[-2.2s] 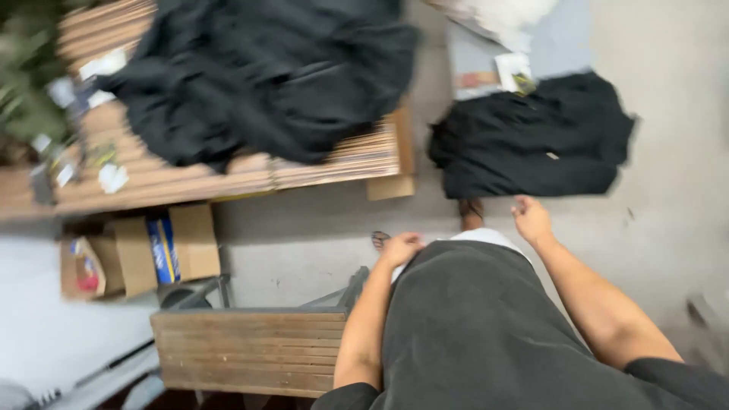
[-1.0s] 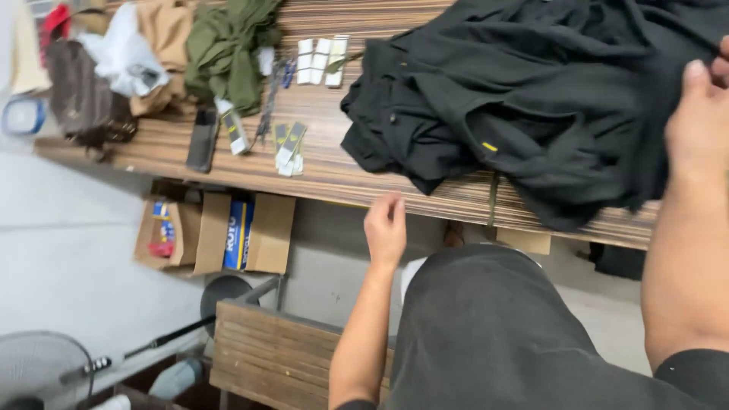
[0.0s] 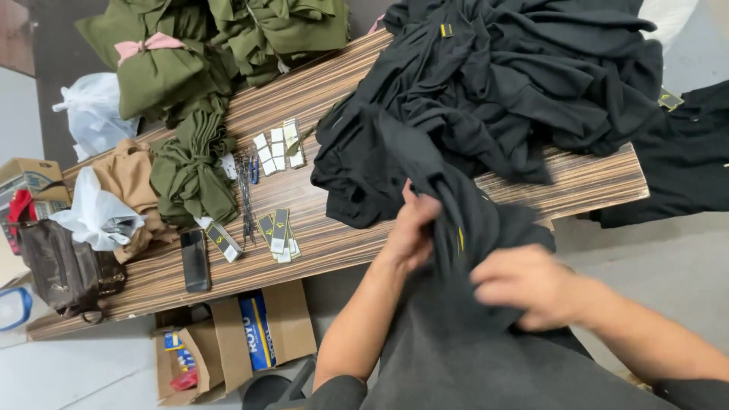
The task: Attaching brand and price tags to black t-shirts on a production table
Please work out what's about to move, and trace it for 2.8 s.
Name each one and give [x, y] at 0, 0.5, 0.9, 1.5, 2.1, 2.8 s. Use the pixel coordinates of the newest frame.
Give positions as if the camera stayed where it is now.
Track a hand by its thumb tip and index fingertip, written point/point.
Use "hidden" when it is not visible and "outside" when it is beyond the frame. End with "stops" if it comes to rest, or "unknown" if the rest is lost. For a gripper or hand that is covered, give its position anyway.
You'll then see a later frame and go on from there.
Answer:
black t-shirt: [467, 228] [579, 186] [486, 117] [485, 126] [443, 190] [441, 182]
left hand: [413, 187]/[427, 169] [483, 161]/outside [388, 69]/[369, 37] [381, 217]/[388, 202] [346, 211]/[349, 208] [367, 166]/[343, 152]
right hand: [520, 324]/[483, 289] [429, 329]/[419, 295] [493, 198]/[508, 166] [622, 105]/[618, 115] [603, 183]/[614, 182] [556, 80]/[563, 80]

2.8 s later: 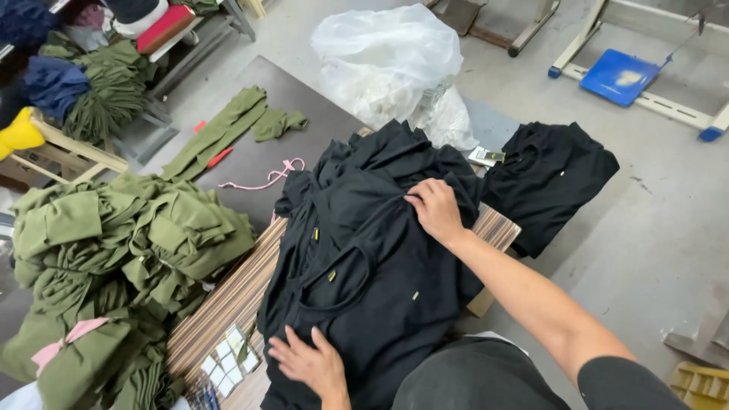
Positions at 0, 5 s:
black t-shirt: [387, 302] [393, 287]
right hand: [404, 198]/[408, 196] [419, 194]/[422, 194]

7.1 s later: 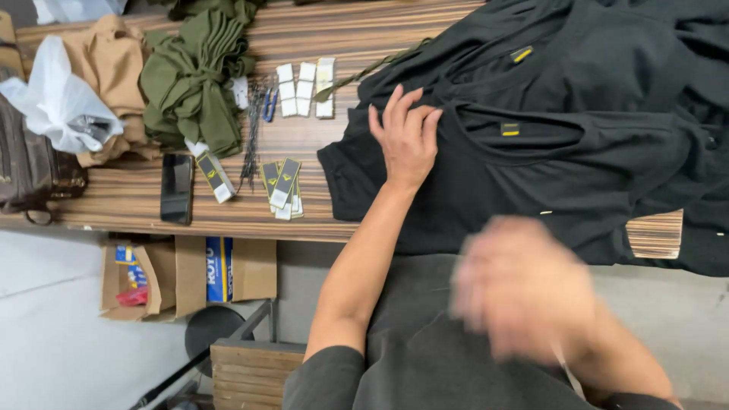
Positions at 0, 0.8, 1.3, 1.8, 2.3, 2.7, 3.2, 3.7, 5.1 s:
white price tag: [286, 90] [286, 90] [276, 88] [419, 212] [421, 196] [399, 183] [400, 182] hidden hidden
black and yellow brand tag: [285, 183] [285, 183] [285, 183] [285, 183] [287, 177] [378, 183] [411, 179] [414, 188] [414, 189]
left hand: [440, 116]/[437, 118] [296, 106]/[284, 112] [288, 111]/[285, 116] [353, 204]/[354, 198] [291, 190]/[281, 196] [371, 196]/[367, 196] [378, 184]/[372, 187] [258, 148]/[254, 153] [260, 181]/[251, 158]
right hand: [495, 330]/[465, 293] [491, 139]/[537, 100] [490, 142]/[536, 103] [429, 212]/[423, 203] [426, 192]/[430, 184] [395, 185]/[394, 172] [405, 179]/[404, 174] [410, 189]/[406, 180] [414, 188]/[412, 177]

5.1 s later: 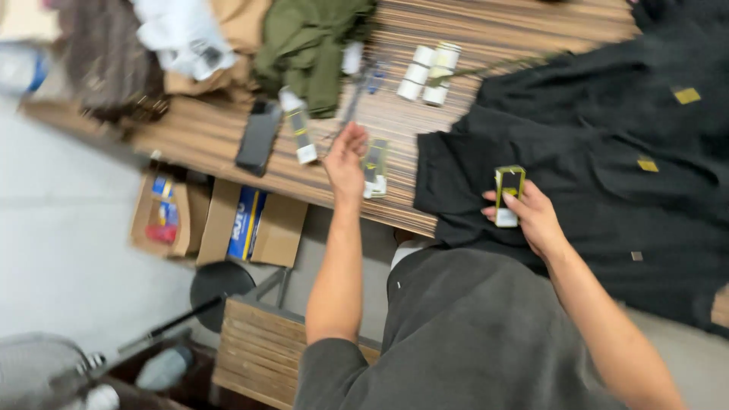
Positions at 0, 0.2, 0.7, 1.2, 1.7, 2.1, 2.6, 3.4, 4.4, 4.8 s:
black and yellow brand tag: [508, 196] [535, 198] [611, 224] [683, 237] [697, 234] [697, 232] [689, 230] [684, 234] [674, 233] [652, 236]
thin black tag string: hidden hidden [584, 206] [668, 220] [674, 218] [672, 216] [669, 223] [657, 219] [662, 204] [646, 196]
left hand: [351, 149]/[349, 124] [435, 160]/[435, 139] [568, 207]/[571, 203] [659, 220]/[642, 230] [664, 221]/[650, 226] [659, 220]/[647, 226] [659, 229]/[645, 234] [643, 225]/[630, 231] [656, 220]/[628, 221] [634, 214]/[618, 215]
right hand: [509, 195]/[507, 183] [528, 197]/[527, 186] [598, 219]/[593, 208] [663, 225]/[644, 223] [674, 220]/[650, 219] [670, 218]/[651, 217] [660, 217]/[644, 216] [658, 220]/[642, 218] [633, 226]/[626, 220] [623, 222]/[612, 218]

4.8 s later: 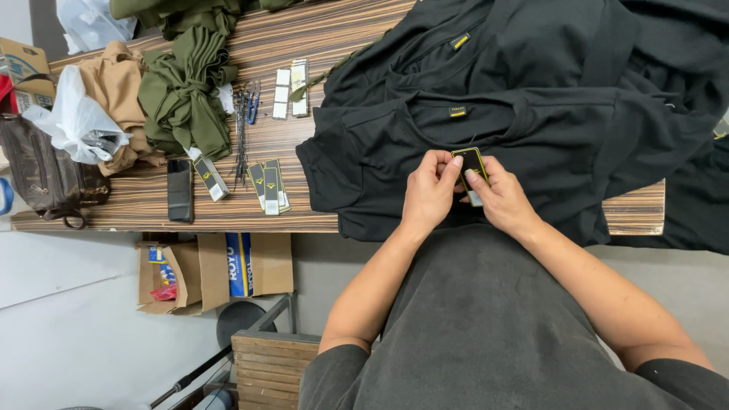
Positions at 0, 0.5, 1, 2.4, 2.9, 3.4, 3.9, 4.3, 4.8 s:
black and yellow brand tag: [472, 175] [464, 186] [461, 175] [460, 173] [463, 170] [456, 165] [463, 172] stops
thin black tag string: [473, 139] [461, 151] [457, 141] [456, 141] [459, 139] [443, 130] [450, 129] stops
left hand: [458, 160]/[454, 164] [451, 166]/[451, 171] [453, 160]/[450, 159] [451, 152]/[451, 154] [444, 175]/[436, 172] [424, 138]/[423, 131] [434, 127]/[426, 119] [437, 129]/[439, 127] [436, 126]/[439, 127]
right hand: [467, 169]/[463, 167] [474, 160]/[463, 145] [470, 135]/[463, 137] [477, 133]/[473, 135] [471, 137]/[477, 133] [463, 133]/[465, 130] [473, 121]/[469, 115] [481, 112]/[473, 114] [469, 105]/[467, 107]

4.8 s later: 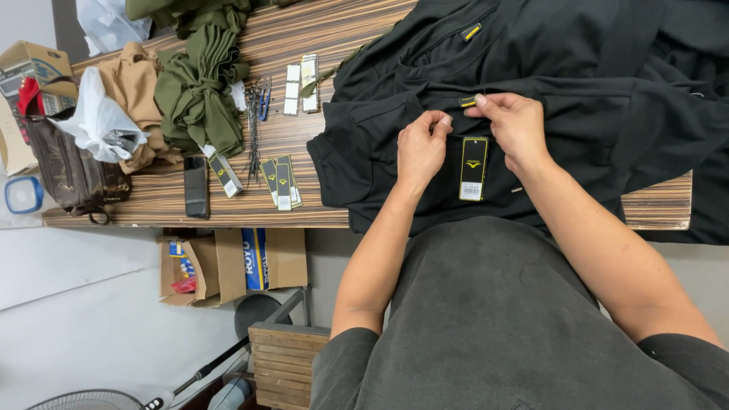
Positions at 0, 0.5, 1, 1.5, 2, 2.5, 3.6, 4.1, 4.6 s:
left hand: [445, 119]/[449, 120] [445, 116]/[452, 119] [447, 114]/[452, 120] [456, 115]/[455, 121] [460, 110]/[456, 113] [453, 114]/[455, 109] [464, 117]/[457, 110] [479, 104]/[477, 103] [480, 102]/[476, 108]
right hand: [480, 97]/[478, 99] [470, 98]/[472, 104] [474, 99]/[473, 109] [473, 101]/[472, 112] [469, 108]/[472, 113] [469, 110]/[471, 111] [470, 108]/[472, 111] [474, 103]/[471, 111] [482, 113]/[470, 117]

